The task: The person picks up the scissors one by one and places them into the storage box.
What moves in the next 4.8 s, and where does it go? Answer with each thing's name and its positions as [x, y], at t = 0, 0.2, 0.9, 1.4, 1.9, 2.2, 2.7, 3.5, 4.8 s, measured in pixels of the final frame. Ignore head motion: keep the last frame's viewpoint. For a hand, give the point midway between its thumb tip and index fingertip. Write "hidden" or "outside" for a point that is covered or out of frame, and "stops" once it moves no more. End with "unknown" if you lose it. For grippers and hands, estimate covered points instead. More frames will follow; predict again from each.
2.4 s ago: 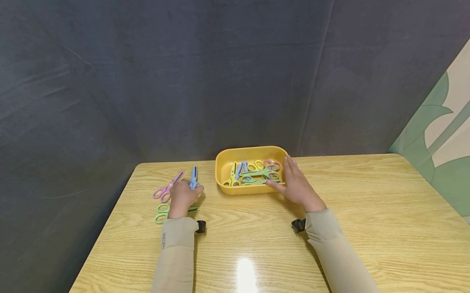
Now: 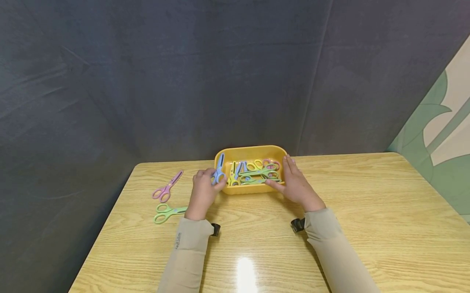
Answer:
blue scissors: [219, 170] [219, 171] [229, 172] [228, 172] [226, 177] [226, 177] [229, 175] stops
left hand: [227, 175] [227, 175] [236, 178] [236, 177] [235, 176] [235, 176] [231, 180] [229, 179] [189, 179]

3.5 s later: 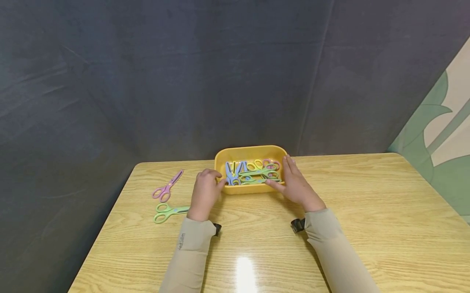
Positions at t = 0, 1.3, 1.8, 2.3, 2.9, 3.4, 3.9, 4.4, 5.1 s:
pink scissors: [168, 186] [168, 186] [170, 185] [170, 186] [170, 185] [172, 186] [175, 186] [178, 185] [184, 182]
left hand: [229, 179] [189, 179] [178, 186] [175, 190] [173, 191] [176, 192] [180, 191] [186, 190] [191, 184]

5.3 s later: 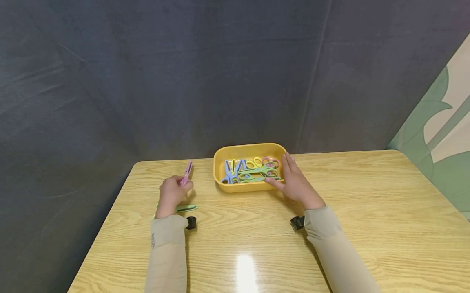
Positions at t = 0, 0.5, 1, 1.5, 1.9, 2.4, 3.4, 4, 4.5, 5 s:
pink scissors: [185, 178] [194, 171] [201, 165] [205, 164] [212, 165] [220, 167] [228, 174] [227, 174] [222, 173] [228, 171]
left hand: [193, 180] [201, 176] [209, 171] [212, 170] [218, 170] [224, 173] [230, 176] [229, 179] [222, 178] [230, 177]

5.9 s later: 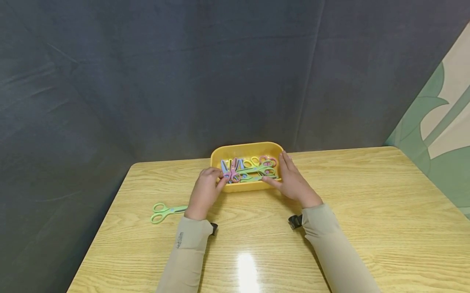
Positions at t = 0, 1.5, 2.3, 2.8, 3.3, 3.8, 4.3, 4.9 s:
light green scissors: [170, 211] [170, 211] [170, 211] [170, 210] [170, 209] [174, 204] [182, 197] [188, 198]
left hand: [231, 179] [205, 209] [203, 206] [198, 208] [198, 204] [199, 194] [202, 182] [207, 176]

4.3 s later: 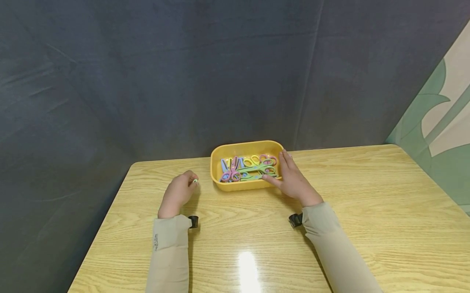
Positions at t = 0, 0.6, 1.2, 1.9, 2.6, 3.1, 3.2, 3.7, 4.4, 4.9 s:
light green scissors: [182, 196] [189, 198] [199, 195] [207, 183] [219, 183] [226, 177] [228, 174] [228, 163] [239, 170] [242, 172]
left hand: [203, 182] [207, 176] [212, 171] [213, 163] [214, 161] [213, 161] [213, 161] [211, 161] [225, 166] [230, 168]

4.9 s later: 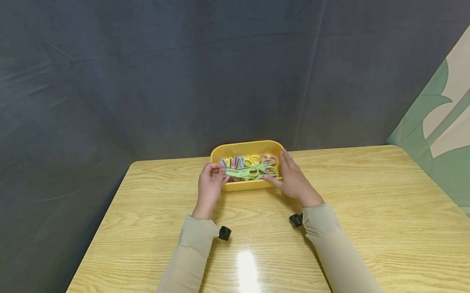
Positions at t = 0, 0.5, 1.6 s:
left hand: [230, 168] [232, 172] [237, 177]

